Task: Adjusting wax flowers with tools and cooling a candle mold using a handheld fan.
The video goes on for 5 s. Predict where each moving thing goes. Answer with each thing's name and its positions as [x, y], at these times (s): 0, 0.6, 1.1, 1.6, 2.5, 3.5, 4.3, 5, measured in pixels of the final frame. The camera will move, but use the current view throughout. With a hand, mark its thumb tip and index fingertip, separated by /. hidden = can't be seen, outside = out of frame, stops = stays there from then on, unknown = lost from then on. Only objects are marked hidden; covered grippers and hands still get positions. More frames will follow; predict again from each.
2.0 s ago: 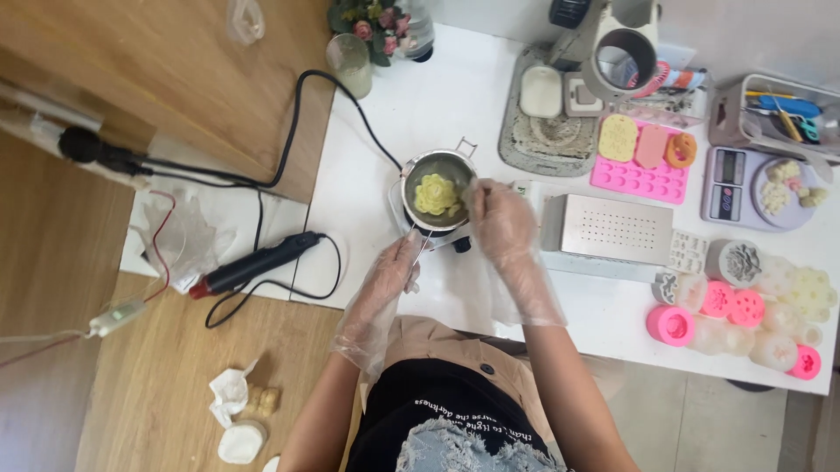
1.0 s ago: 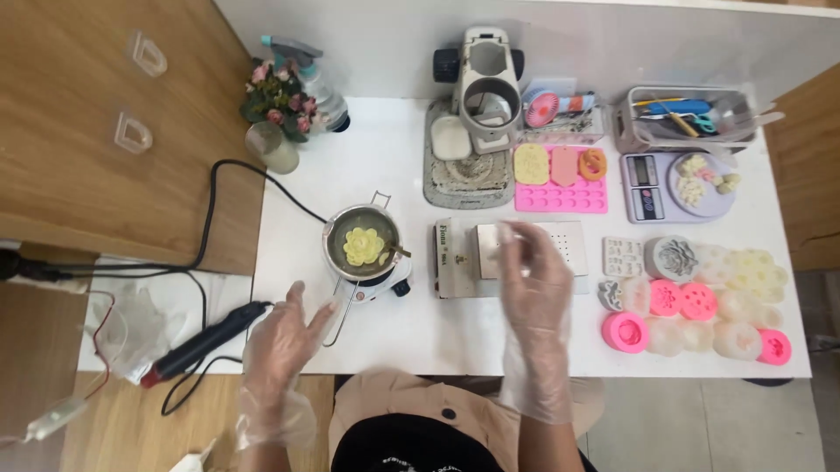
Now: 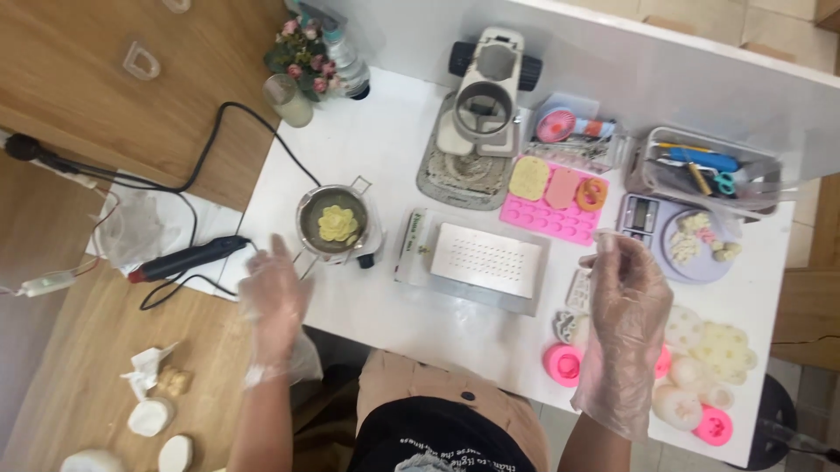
blue and pink handheld fan: [567, 126] [567, 126] [567, 126] [564, 113] [654, 144] [527, 237] [512, 241] [509, 239]
square gray candle mold: [496, 140] [496, 140] hidden hidden [526, 235] [496, 247] stops
left hand: [309, 275]/[275, 243] [489, 169]/[492, 148] [493, 129]/[512, 107] [490, 169]/[512, 131] [510, 245]/[531, 215] [522, 274]/[480, 211] [507, 274]/[485, 210] [508, 274]/[484, 207]
right hand: [607, 244]/[604, 239] [636, 248]/[633, 243] [613, 158]/[616, 143] [586, 123]/[591, 105] [641, 181]/[644, 153] [530, 263]/[544, 248] [522, 271]/[534, 247] [520, 268]/[533, 241]

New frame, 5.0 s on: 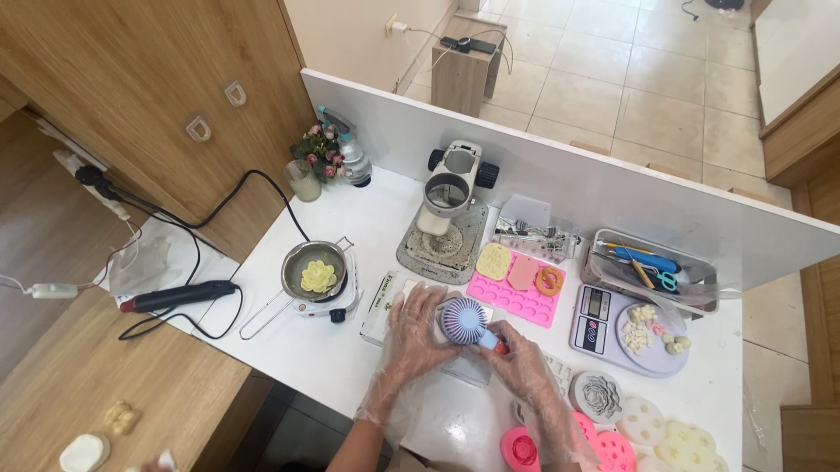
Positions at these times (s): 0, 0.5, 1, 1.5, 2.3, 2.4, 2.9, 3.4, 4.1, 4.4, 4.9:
blue and pink handheld fan: [467, 325] [466, 323] [466, 325] [464, 322] [487, 304] [488, 302] [476, 316] [483, 318] [493, 307] [497, 305] [494, 315]
left hand: [461, 354]/[441, 290] [460, 354]/[441, 290] [459, 355]/[441, 291] [467, 355]/[443, 291] [467, 349]/[439, 288] [464, 348]/[437, 289] [471, 348]/[446, 288] [473, 350]/[446, 289] stops
right hand: [474, 351]/[489, 329] [472, 350]/[486, 329] [470, 352]/[486, 329] [473, 348]/[486, 327] [478, 334]/[481, 310] [486, 321]/[489, 300] [487, 349]/[480, 327] [488, 339]/[488, 318] [489, 334]/[497, 318] [492, 331]/[495, 312] [491, 342]/[495, 321]

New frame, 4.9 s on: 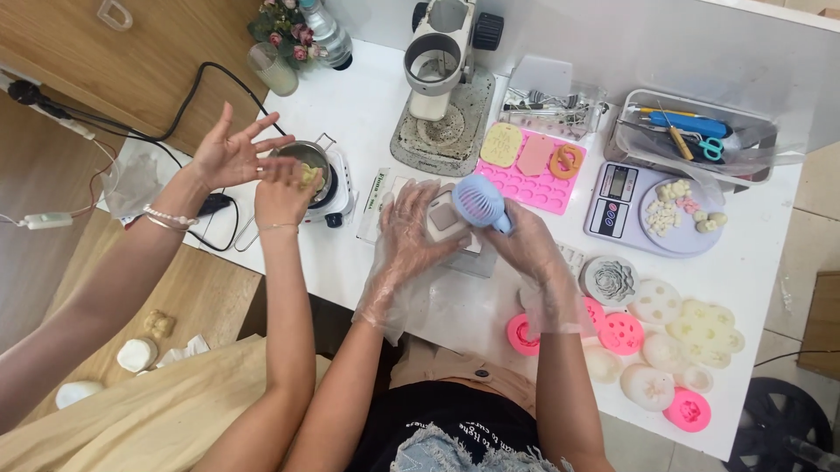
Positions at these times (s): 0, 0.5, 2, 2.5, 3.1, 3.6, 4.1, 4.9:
blue and pink handheld fan: [482, 206] [490, 195] [480, 201] [479, 203] [480, 212] [478, 212] [471, 214] [482, 224]
right hand: [479, 235]/[485, 211] [485, 229]/[482, 228] [482, 229]/[495, 207] [481, 230]/[498, 207] [489, 235]/[508, 213] [484, 239]/[506, 218] [480, 240]/[497, 217] [492, 254]/[503, 234]

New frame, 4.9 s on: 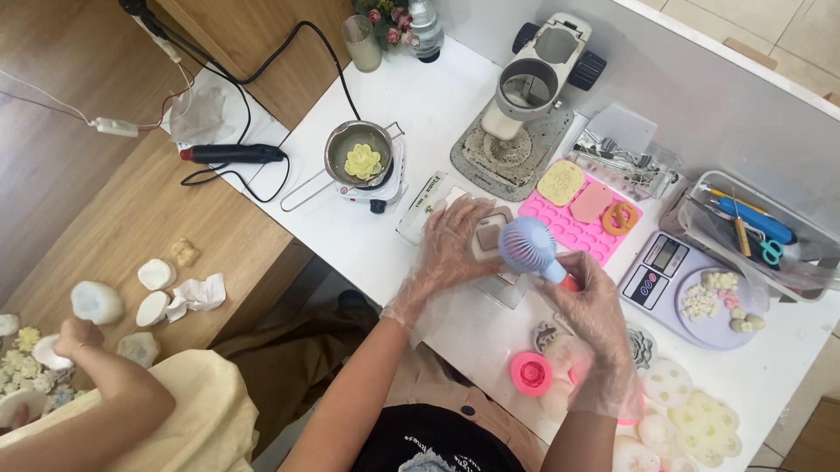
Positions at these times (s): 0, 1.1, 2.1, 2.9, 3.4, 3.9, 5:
blue and pink handheld fan: [533, 252] [496, 256] [530, 242] [551, 248] [739, 219] outside outside
square gray candle mold: [491, 236] [484, 232] [491, 231] [519, 237] [610, 164] outside hidden
left hand: [503, 271]/[492, 204] [493, 262]/[482, 200] [489, 274]/[464, 199] [518, 265]/[506, 205] [607, 164]/[621, 152] outside unknown
right hand: [535, 284]/[551, 267] [505, 278]/[527, 264] [519, 263]/[517, 271] [539, 264]/[528, 273] [687, 236]/[672, 223] outside outside

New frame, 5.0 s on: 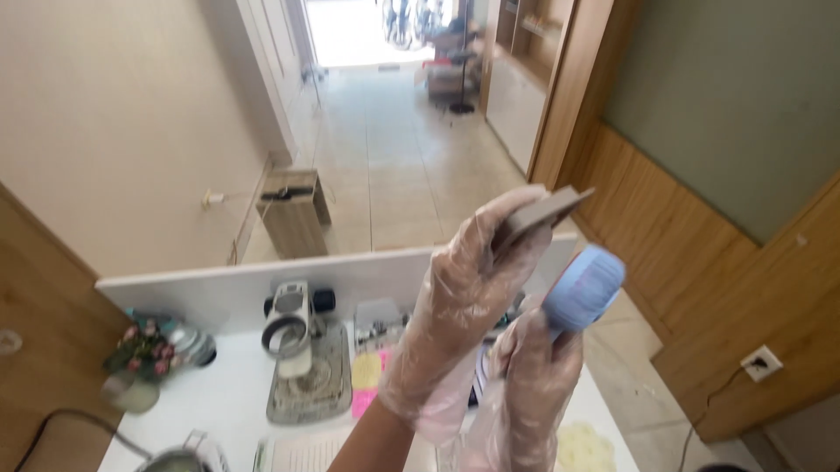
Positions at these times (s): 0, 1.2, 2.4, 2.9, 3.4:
blue and pink handheld fan: [580, 295] [536, 339] [506, 373] [513, 361] [509, 356]
square gray candle mold: [541, 218] [429, 300] [435, 324] [440, 324] [445, 295]
left hand: [544, 244]/[530, 190] [373, 301]/[411, 256] [398, 323]/[424, 271] [403, 323]/[426, 278] outside
right hand: [532, 314]/[527, 315] [498, 377]/[494, 356] [493, 432]/[485, 367] [498, 414]/[489, 365] [497, 412]/[486, 360]

